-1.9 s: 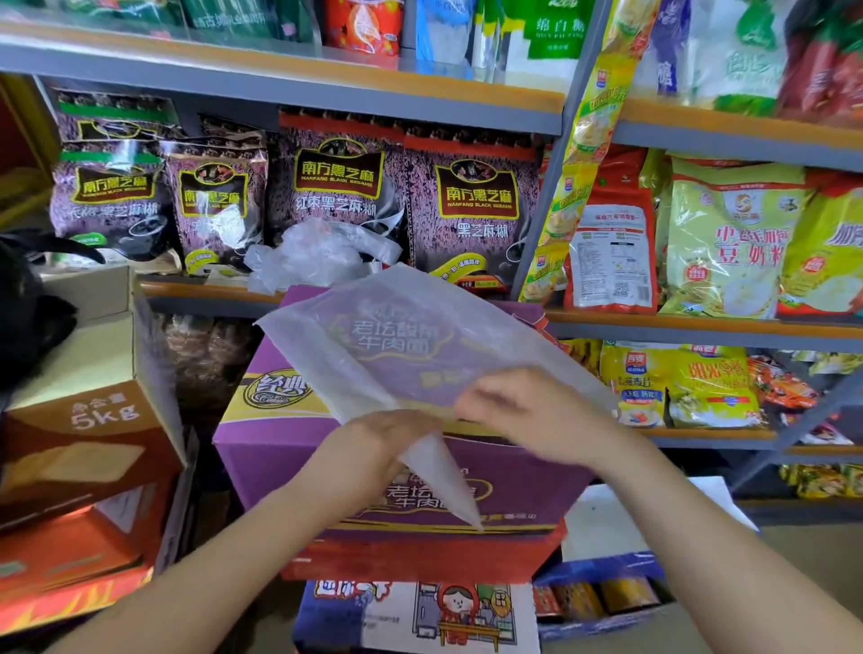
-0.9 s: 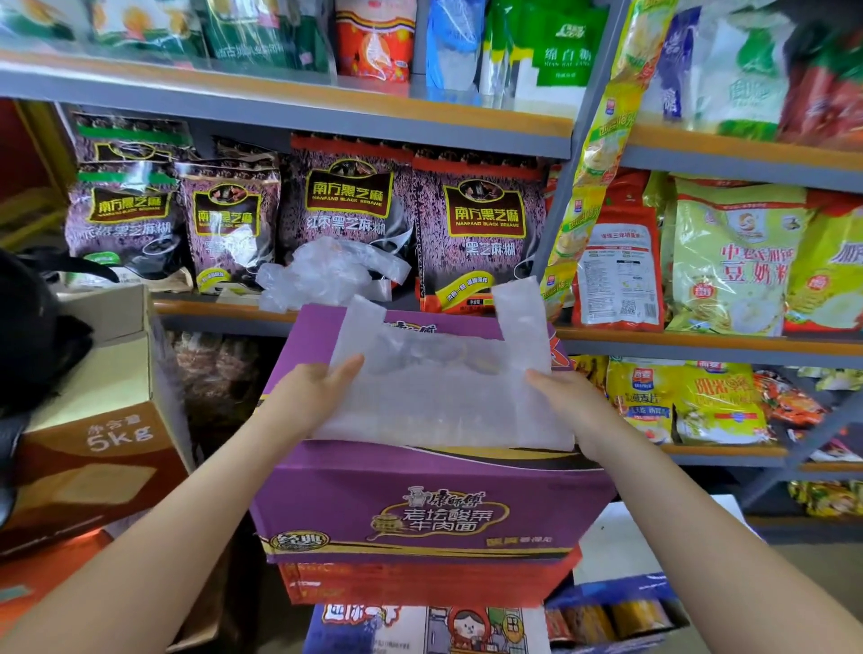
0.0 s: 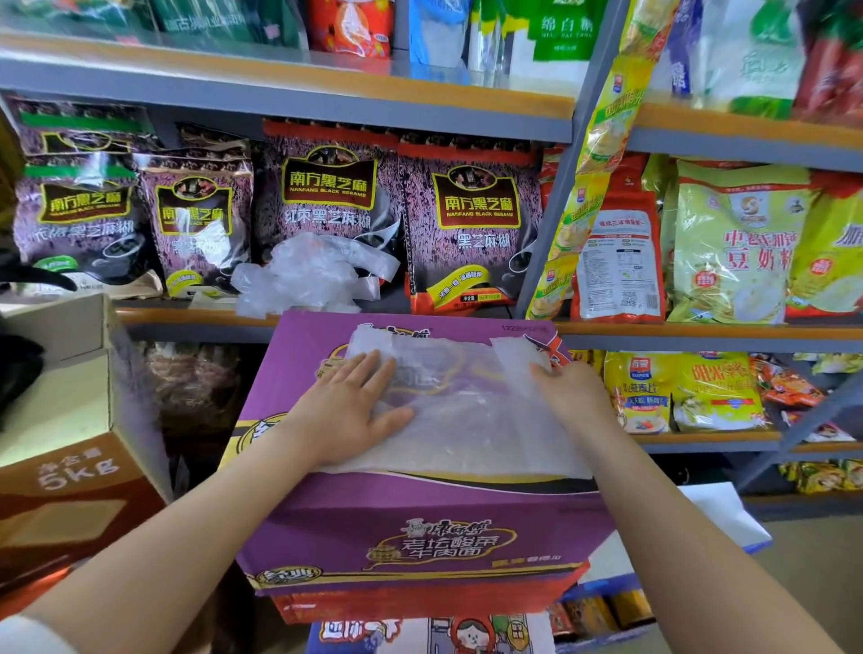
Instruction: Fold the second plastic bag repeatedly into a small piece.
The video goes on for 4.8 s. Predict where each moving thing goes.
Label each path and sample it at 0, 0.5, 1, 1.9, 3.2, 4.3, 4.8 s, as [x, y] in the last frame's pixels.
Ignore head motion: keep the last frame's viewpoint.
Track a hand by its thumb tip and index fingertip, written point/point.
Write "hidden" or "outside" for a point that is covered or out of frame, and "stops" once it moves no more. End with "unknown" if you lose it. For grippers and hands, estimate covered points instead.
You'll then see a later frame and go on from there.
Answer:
translucent white plastic bag: [458, 407] [462, 410] [447, 408] [430, 403] [471, 411] [439, 405] [455, 420]
left hand: [412, 414]/[392, 352] [432, 434]/[401, 346] [434, 476]/[398, 353] [518, 466]/[485, 391] [428, 435]/[420, 347] [531, 522]/[522, 474] [546, 495]/[534, 491]
right hand: [536, 364]/[542, 393] [542, 365]/[572, 354] [459, 450]/[511, 378] [498, 373]/[519, 338] [416, 380]/[421, 337] [536, 366]/[538, 371] [550, 373]/[539, 370]

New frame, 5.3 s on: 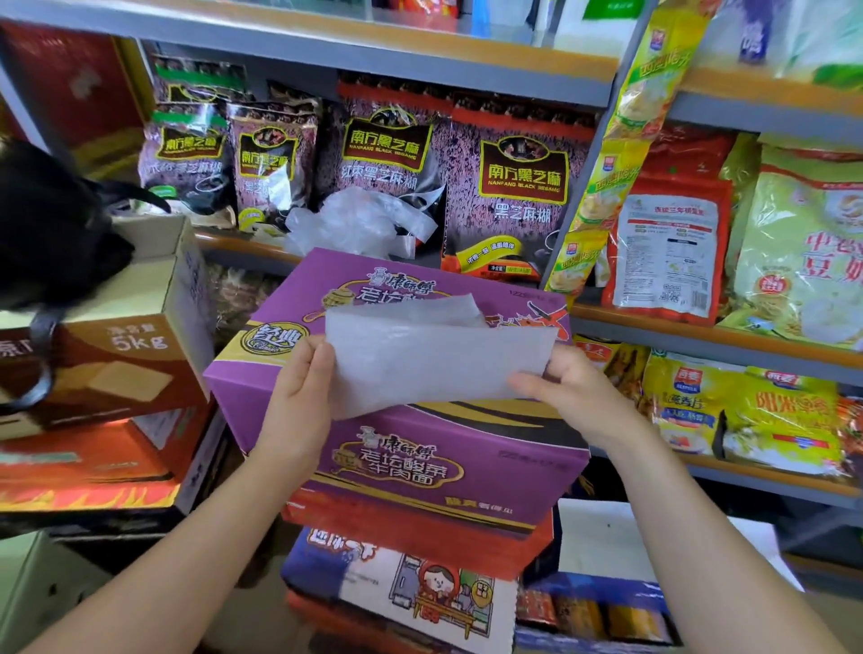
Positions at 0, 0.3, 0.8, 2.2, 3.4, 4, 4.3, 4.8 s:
translucent white plastic bag: [434, 356] [436, 356] [431, 360] [428, 348] [443, 352] [428, 350] [447, 356] [439, 397]
left hand: [333, 339]/[351, 350] [366, 325]/[358, 321] [366, 330]/[370, 324] [416, 371]/[386, 306] [447, 372]/[409, 310] [431, 374]/[392, 299] [470, 401]/[448, 329] [432, 457]/[456, 421]
right hand: [504, 377]/[492, 352] [496, 301]/[497, 314] [498, 316]/[497, 327] [398, 336]/[409, 300] [478, 329]/[485, 299] [464, 330]/[468, 297] [469, 336]/[465, 306] [493, 394]/[494, 366]

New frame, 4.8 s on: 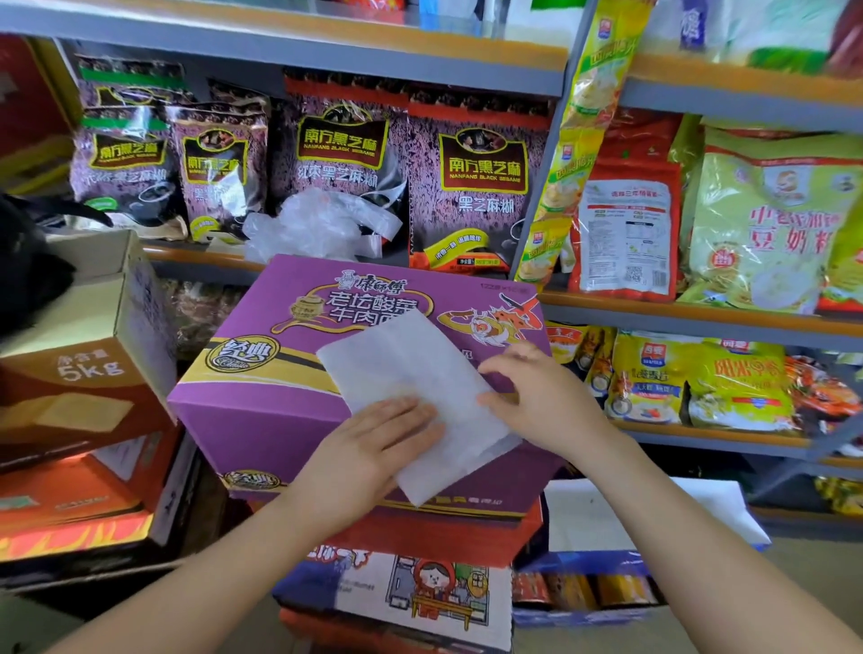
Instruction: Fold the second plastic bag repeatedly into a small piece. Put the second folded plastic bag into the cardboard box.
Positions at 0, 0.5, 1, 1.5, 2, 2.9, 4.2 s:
translucent white plastic bag: [421, 398] [415, 362] [408, 365] [410, 356] [393, 360] [408, 363] [735, 417]
left hand: [419, 460]/[441, 420] [384, 375]/[399, 373] [383, 354]/[370, 316] [398, 376]/[392, 316] [393, 385]/[387, 312] [355, 409]/[411, 336] [687, 344]/[674, 359]
right hand: [475, 390]/[473, 361] [448, 366]/[433, 362] [454, 330]/[466, 356] [449, 315]/[451, 297] [406, 349]/[413, 315] [423, 393]/[436, 335] [771, 400]/[767, 405]

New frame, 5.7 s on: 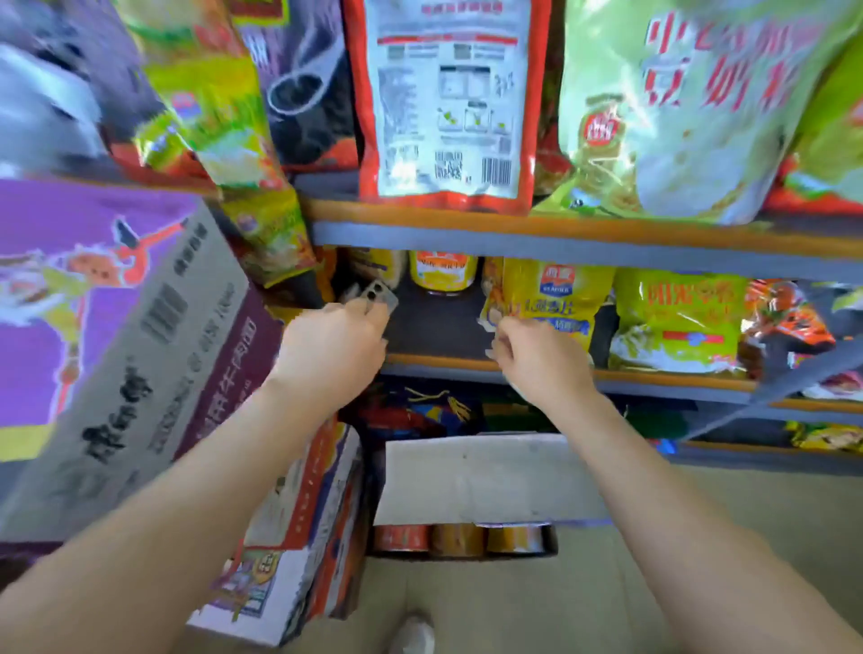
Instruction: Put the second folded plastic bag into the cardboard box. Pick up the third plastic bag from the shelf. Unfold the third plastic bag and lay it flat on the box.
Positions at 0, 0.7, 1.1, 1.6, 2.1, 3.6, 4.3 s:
translucent white plastic bag: [38, 115] [38, 115] [55, 123] [62, 111] outside outside outside
left hand: [375, 338]/[368, 324] outside outside outside outside outside outside
right hand: [498, 333]/[504, 337] outside outside outside outside outside outside

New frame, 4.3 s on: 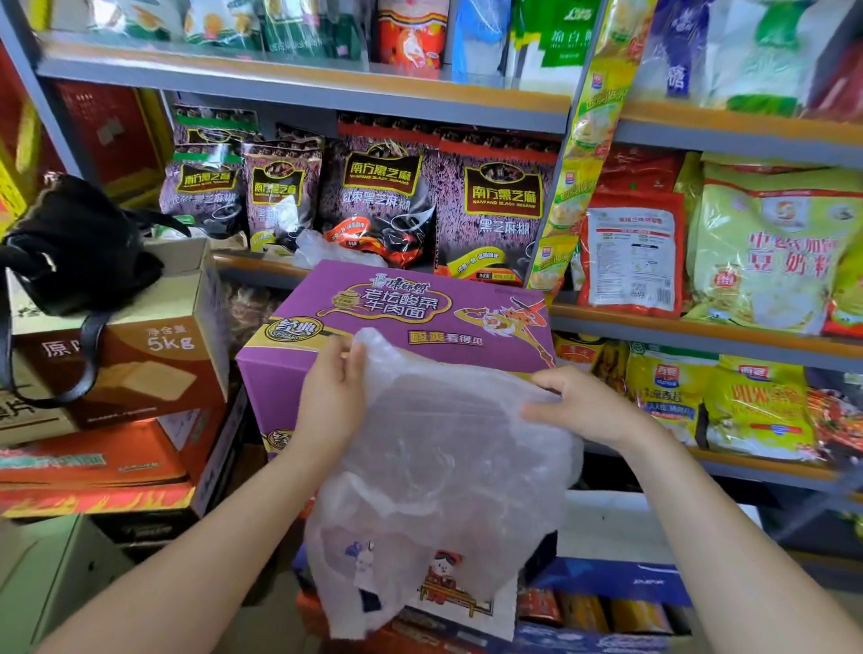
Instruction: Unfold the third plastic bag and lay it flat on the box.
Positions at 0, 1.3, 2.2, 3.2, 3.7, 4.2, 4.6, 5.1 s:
translucent white plastic bag: [438, 472] [449, 425] [361, 341] [387, 262] [412, 296] [383, 290] [389, 295] [386, 327]
left hand: [358, 337]/[364, 349] [406, 327]/[398, 299] [413, 267]/[396, 280] [389, 291]/[400, 285] [347, 327]/[343, 319] [322, 309]/[314, 303] [303, 311]/[327, 281] [315, 302]/[318, 291]
right hand: [517, 411]/[530, 419] [510, 332]/[513, 342] [463, 303]/[470, 300] [464, 295]/[459, 291] [519, 340]/[530, 327] [401, 289]/[403, 293] [414, 328]/[390, 330] [327, 263]/[317, 268]

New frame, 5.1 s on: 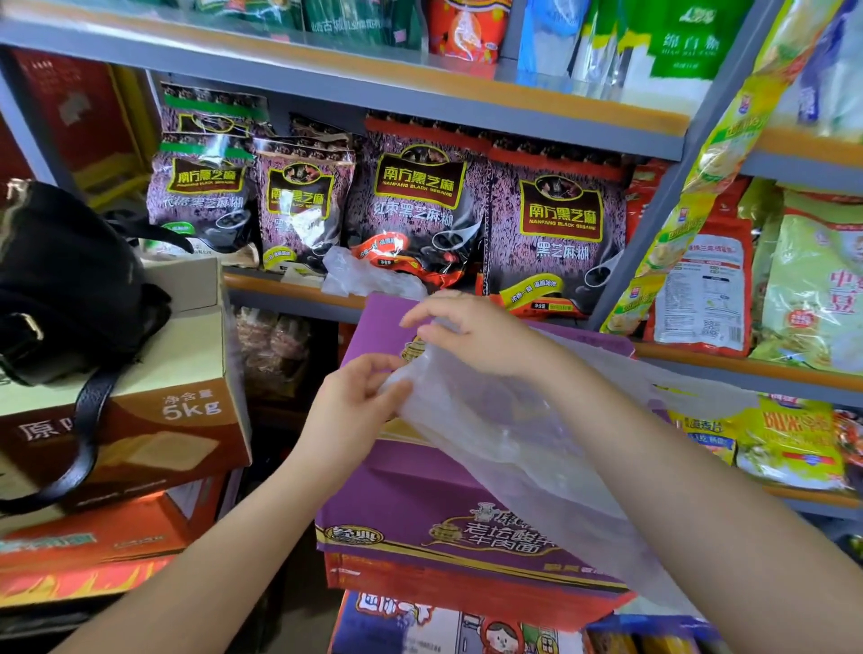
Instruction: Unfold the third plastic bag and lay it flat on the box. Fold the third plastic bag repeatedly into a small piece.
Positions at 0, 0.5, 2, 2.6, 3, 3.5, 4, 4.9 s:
translucent white plastic bag: [533, 438] [507, 434] [471, 359] [467, 362] [467, 358] [496, 370] [478, 371] [479, 377]
left hand: [405, 380]/[407, 363] [376, 386]/[401, 380] [408, 411]/[407, 413] [554, 431]/[539, 414] [527, 419]/[522, 418] [488, 399]/[504, 360] [464, 447]/[420, 360] [448, 322]/[427, 309]
right hand: [418, 327]/[402, 330] [448, 318]/[442, 324] [532, 449]/[533, 436] [658, 445]/[655, 415] [688, 430]/[668, 425] [533, 413]/[517, 364] [508, 398]/[518, 358] [514, 345]/[514, 318]

